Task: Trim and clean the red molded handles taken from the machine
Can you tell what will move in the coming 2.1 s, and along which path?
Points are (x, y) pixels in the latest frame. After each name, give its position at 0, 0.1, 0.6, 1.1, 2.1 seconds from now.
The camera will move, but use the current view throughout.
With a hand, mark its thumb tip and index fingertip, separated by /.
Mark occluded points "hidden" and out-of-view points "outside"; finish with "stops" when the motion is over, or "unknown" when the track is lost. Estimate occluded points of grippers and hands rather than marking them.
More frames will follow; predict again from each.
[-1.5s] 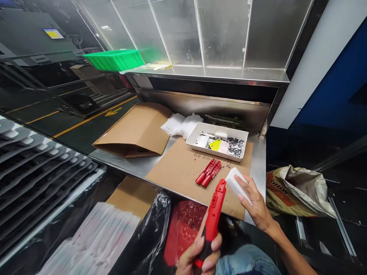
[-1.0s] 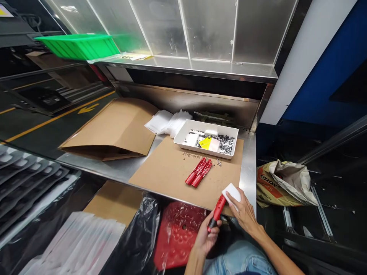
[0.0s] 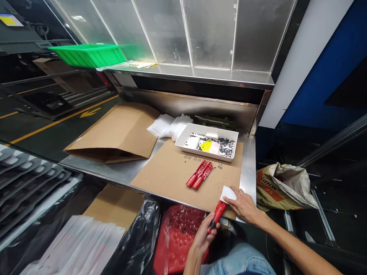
white cleaning sponge: (228, 195) (228, 191) (228, 194) (225, 194) (226, 186)
left hand: (214, 210)/(218, 211) (214, 210)/(218, 211) (216, 211)/(218, 208) (209, 211)/(216, 215) (210, 211)/(212, 219)

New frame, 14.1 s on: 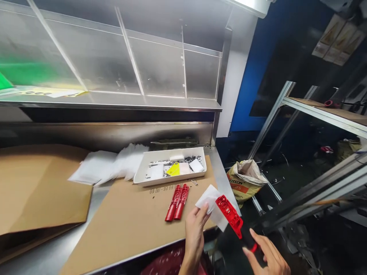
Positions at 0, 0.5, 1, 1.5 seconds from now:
red handle with black grip: hidden (237, 241) (238, 255) outside
white foam sleeve: (213, 206) (222, 208) (220, 231) outside
left hand: (210, 202)/(209, 200) (213, 212)/(217, 207) (230, 273)/(228, 241) outside

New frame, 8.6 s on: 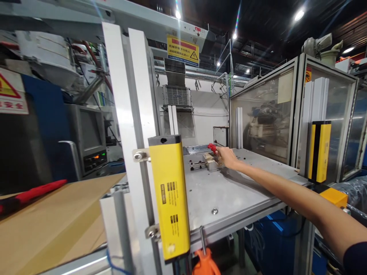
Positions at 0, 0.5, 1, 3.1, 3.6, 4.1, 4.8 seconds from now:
red molded plastic insert: (214, 149) (212, 155) (214, 150) (216, 162) hidden hidden hidden
red handle with black grip: (29, 196) (29, 196) (29, 196) outside hidden hidden hidden

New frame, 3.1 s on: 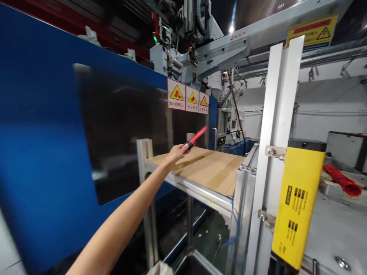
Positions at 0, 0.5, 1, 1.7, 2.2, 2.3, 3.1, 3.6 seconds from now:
red handle with black grip: (194, 139) outside hidden hidden hidden hidden hidden hidden

